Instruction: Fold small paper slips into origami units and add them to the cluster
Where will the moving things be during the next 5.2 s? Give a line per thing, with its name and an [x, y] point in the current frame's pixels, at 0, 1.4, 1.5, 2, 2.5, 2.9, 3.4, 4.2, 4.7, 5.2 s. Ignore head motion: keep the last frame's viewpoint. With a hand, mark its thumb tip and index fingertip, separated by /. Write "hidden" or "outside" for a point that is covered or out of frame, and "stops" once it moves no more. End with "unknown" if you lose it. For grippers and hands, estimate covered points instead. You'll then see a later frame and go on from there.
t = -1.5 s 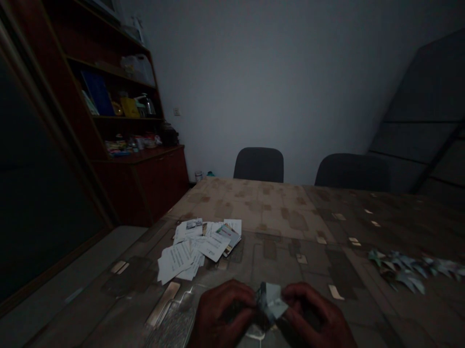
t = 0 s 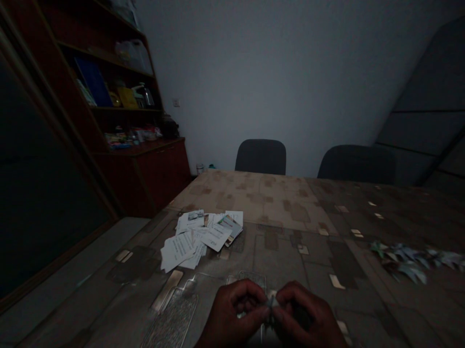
folded printed paper slip: [270, 305] [270, 304] [270, 303] [270, 304] [270, 304] [265, 299] [270, 310] [271, 322] [272, 324] [266, 320]
left hand: [268, 313]/[261, 311] [271, 307]/[258, 312] [268, 301]/[257, 309] [266, 300]/[257, 305] [267, 302]/[259, 306] [262, 293]/[251, 301] [264, 300]/[256, 317] [261, 316]/[254, 326] [255, 322]/[258, 329] [258, 325]/[244, 321]
right hand: [277, 308]/[278, 313] [277, 291]/[284, 312] [278, 291]/[284, 311] [276, 301]/[287, 318] [276, 299]/[285, 316] [290, 291]/[290, 301] [278, 324]/[276, 324] [276, 318]/[278, 328] [276, 303]/[278, 308] [272, 323]/[275, 332]

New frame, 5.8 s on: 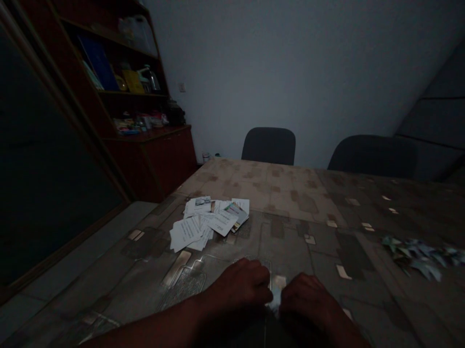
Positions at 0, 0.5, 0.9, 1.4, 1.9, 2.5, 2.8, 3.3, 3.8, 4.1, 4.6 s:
left hand: [267, 303]/[261, 302] [270, 301]/[261, 310] [275, 303]/[263, 311] [269, 304]/[261, 317] [270, 306]/[266, 310] [269, 305]/[268, 306] [267, 300]/[267, 306] [266, 307]/[266, 308] [263, 303]/[265, 307] [265, 302]/[266, 306] [265, 298]/[265, 303]
right hand: [286, 309]/[284, 317] [286, 315]/[283, 313] [286, 312]/[281, 309] [287, 309]/[285, 312] [289, 306]/[287, 315] [289, 305]/[288, 312] stops

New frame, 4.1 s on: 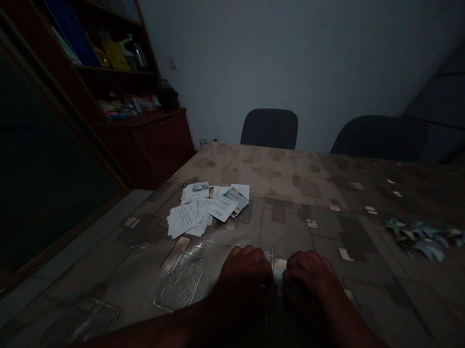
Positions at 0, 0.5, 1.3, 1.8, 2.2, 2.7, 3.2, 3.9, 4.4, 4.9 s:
left hand: [266, 283]/[266, 287] [266, 280]/[265, 285] [265, 281]/[265, 284] [262, 278]/[264, 278] [269, 289]/[265, 298] [264, 288]/[263, 292] [267, 281]/[267, 288] [268, 295]/[266, 300] [268, 294]/[268, 301] [266, 302]/[277, 304]
right hand: [292, 283]/[290, 291] [292, 283]/[290, 291] [295, 277]/[295, 290] [294, 285]/[291, 295] [300, 285]/[290, 296] [288, 271]/[280, 272] [292, 274]/[291, 284] [289, 276]/[285, 278] [288, 281]/[285, 280] [287, 289]/[288, 292]

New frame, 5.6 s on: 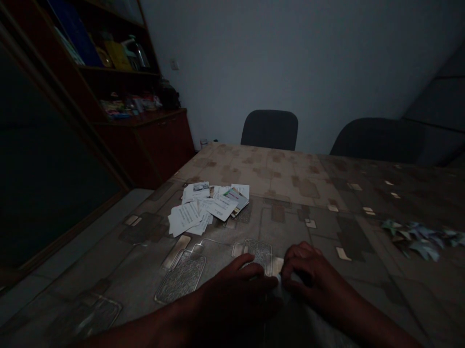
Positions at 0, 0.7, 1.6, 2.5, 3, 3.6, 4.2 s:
folded printed paper slip: [280, 286] [280, 287] [281, 287] [276, 284] [281, 285] [282, 272] [278, 283]
right hand: [283, 280]/[286, 286] [286, 282]/[285, 287] [285, 274]/[284, 272] [283, 281]/[278, 273] [287, 275]/[290, 278] [290, 264]/[291, 265] [291, 277]/[289, 287]

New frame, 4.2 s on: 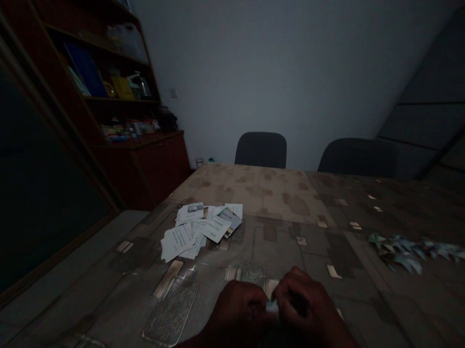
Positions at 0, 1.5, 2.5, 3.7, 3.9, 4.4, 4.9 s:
left hand: [271, 321]/[257, 325] [262, 310]/[263, 315] [257, 310]/[258, 316] [262, 319]/[264, 321] [261, 319]/[264, 313] [260, 320]/[262, 307] [260, 326]/[261, 305]
right hand: [285, 300]/[283, 311] [279, 308]/[286, 319] [283, 303]/[280, 308] [278, 302]/[276, 290] [282, 304]/[276, 286] [282, 306]/[273, 275] [283, 299]/[276, 287]

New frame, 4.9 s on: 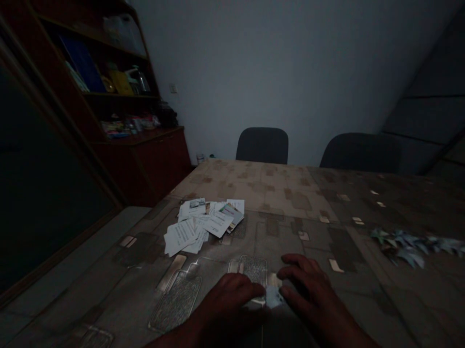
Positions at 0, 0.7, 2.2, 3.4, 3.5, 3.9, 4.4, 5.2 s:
folded printed paper slip: [272, 296] [272, 293] [278, 288] [281, 292] [280, 291] stops
left hand: [262, 317]/[264, 297] [257, 310]/[263, 282] [271, 281]/[266, 281] [274, 294]/[269, 305] [274, 294]/[268, 305] [273, 290]/[269, 296] [268, 286]/[271, 290] [270, 296]/[271, 291]
right hand: [285, 292]/[278, 281] [285, 291]/[284, 295] [280, 277]/[284, 291] [284, 282]/[283, 290] [286, 285]/[286, 294] [286, 291]/[292, 302] [297, 291]/[295, 301] [294, 298]/[288, 299]

